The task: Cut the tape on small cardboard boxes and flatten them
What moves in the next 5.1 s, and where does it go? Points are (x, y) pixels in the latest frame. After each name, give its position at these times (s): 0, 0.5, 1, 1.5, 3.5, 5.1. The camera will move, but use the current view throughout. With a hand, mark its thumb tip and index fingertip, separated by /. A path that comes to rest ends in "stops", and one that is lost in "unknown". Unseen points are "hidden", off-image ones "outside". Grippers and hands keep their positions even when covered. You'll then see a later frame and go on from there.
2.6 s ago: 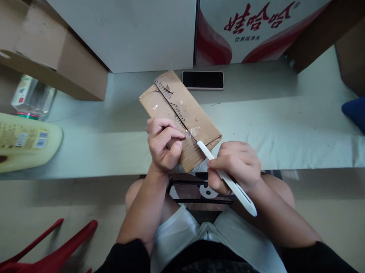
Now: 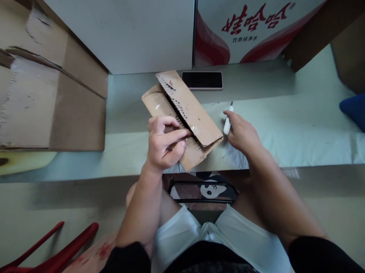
small brown cardboard box: (182, 120) (178, 118) (169, 106) (177, 104) (174, 118) hidden
white utility knife: (228, 120) (226, 121) (222, 113) stops
left hand: (183, 142)/(190, 135) (172, 138)/(182, 134) (126, 120)/(143, 122) (144, 125)/(146, 122) (114, 112)/(131, 104) (111, 114)/(126, 123)
right hand: (229, 128)/(223, 113) (220, 128)/(214, 121) (203, 140)/(199, 129) (206, 137)/(205, 117) (251, 106)/(247, 102) unknown

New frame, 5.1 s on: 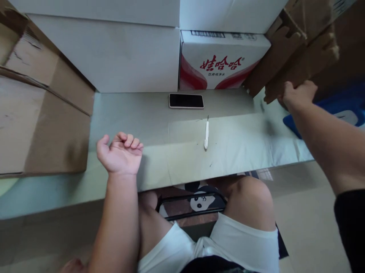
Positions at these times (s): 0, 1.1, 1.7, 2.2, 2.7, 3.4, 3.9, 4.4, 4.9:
small brown cardboard box: (43, 129) (43, 129) (11, 130) (168, 145) (165, 148) (171, 147) (172, 146) (172, 151) (174, 149)

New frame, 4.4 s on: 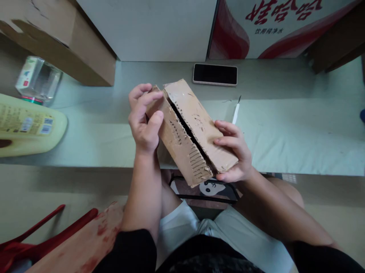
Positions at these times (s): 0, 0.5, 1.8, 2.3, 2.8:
small brown cardboard box: (188, 133) (190, 131) (194, 85) (202, 105) (190, 121)
left hand: (162, 117)/(162, 98) (168, 111)/(171, 107) (154, 108)/(167, 110) (178, 120)/(187, 141) (156, 106)/(150, 90)
right hand: (211, 184)/(213, 145) (219, 166)/(209, 146) (223, 150)/(228, 127) (248, 132)/(236, 113) (219, 150)/(210, 131)

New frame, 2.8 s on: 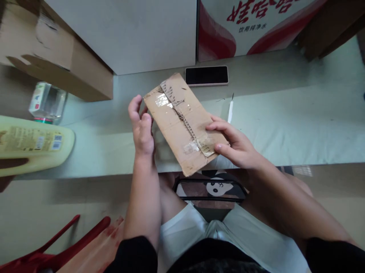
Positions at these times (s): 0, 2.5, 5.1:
white utility knife: (230, 110) (237, 189) (256, 121)
small brown cardboard box: (184, 124) (188, 123) (174, 118)
left hand: (149, 114)/(143, 99) (158, 115)/(149, 106) (139, 112)/(138, 107)
right hand: (211, 150)/(202, 131) (223, 228)/(228, 208) (214, 139)/(203, 134)

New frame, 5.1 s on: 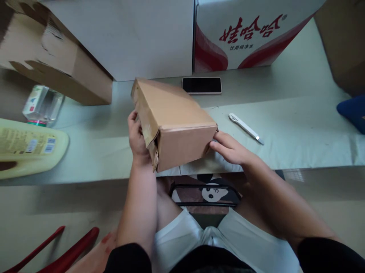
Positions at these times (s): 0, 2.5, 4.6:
small brown cardboard box: (171, 124) (186, 120) (352, 19)
left hand: (138, 117)/(137, 113) (138, 118)/(150, 120) (105, 117)/(121, 121)
right hand: (208, 144)/(198, 140) (248, 113)/(242, 119) (341, 52)/(350, 53)

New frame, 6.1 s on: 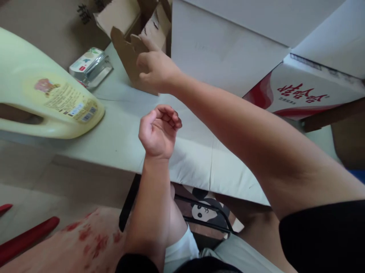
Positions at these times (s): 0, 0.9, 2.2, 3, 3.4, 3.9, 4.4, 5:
small brown cardboard box: (143, 46) (232, 145) (256, 159) (262, 174) (256, 173) (245, 143) (258, 157) (269, 166)
left hand: (147, 100)/(169, 113) (164, 108)/(180, 107) (251, 143)/(236, 148) (253, 173)/(246, 161) (238, 167)/(241, 159) (219, 158)/(216, 154) (239, 179)/(233, 186) (280, 189)/(279, 182)
right hand: (141, 81)/(140, 69) (294, 171)/(291, 178) (309, 175)/(298, 162) (311, 190)/(307, 183) (329, 193)/(298, 169) (300, 202)/(270, 173) (322, 203)/(295, 182) (316, 206)/(295, 191)

